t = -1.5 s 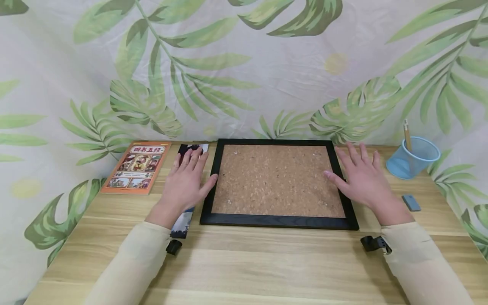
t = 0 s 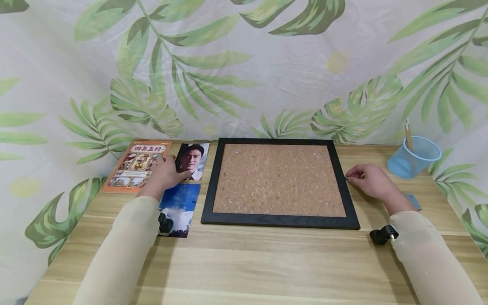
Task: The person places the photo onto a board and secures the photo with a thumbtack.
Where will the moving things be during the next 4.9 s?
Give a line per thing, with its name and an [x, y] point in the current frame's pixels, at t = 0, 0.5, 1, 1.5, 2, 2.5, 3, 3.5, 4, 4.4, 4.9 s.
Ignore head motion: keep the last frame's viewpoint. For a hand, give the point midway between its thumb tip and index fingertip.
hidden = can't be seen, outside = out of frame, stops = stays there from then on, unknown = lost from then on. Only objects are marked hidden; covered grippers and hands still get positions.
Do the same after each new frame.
portrait photo of a man: [191, 162] [189, 163] [188, 163] [209, 166] [232, 172] [246, 175] [253, 175] stops
small metal thumbtack: [346, 175] [345, 175] [346, 175] [350, 172] [347, 169] [337, 163] [319, 160] [293, 156] [268, 153] [257, 154] [252, 156]
left hand: [173, 163] [174, 162] [171, 160] [192, 165] [213, 168] [229, 169] [235, 171] stops
right hand: [337, 177] [334, 177] [336, 175] [339, 171] [336, 167] [328, 165] [310, 161] [285, 158] [259, 154] [249, 153] [243, 156]

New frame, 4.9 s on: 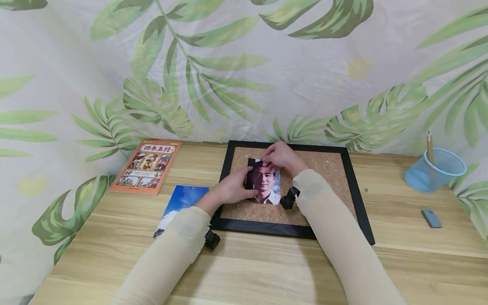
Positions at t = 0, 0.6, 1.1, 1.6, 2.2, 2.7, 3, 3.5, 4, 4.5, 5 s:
blue sky photo: [180, 204] [180, 204] [180, 204] [180, 204] [180, 204] [180, 204] [180, 204] [180, 204] [188, 231] [187, 224] [189, 220]
left hand: [246, 178] [246, 178] [246, 178] [243, 176] [222, 177] [204, 181] [192, 188] [170, 194] [169, 198] stops
right hand: [253, 160] [256, 160] [257, 160] [260, 158] [278, 161] [307, 165] [327, 170] [352, 182] [355, 186] stops

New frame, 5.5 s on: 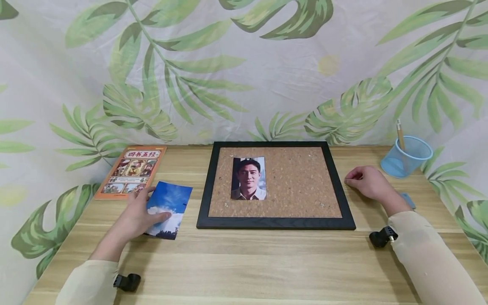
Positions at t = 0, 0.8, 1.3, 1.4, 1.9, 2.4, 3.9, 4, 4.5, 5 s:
blue sky photo: [168, 210] [177, 196] [204, 193] [212, 192] [246, 187] [266, 183] [299, 178] stops
small metal thumbtack: [345, 180] [346, 180] [348, 180] [347, 180] [349, 181] [351, 180] [317, 162] [312, 160] [297, 158] [294, 158]
left hand: [154, 199] [164, 183] [190, 180] [197, 179] [229, 176] [249, 175] [281, 169] stops
right hand: [335, 180] [337, 180] [337, 181] [338, 181] [339, 182] [340, 180] [307, 164] [302, 162] [288, 158] [285, 158]

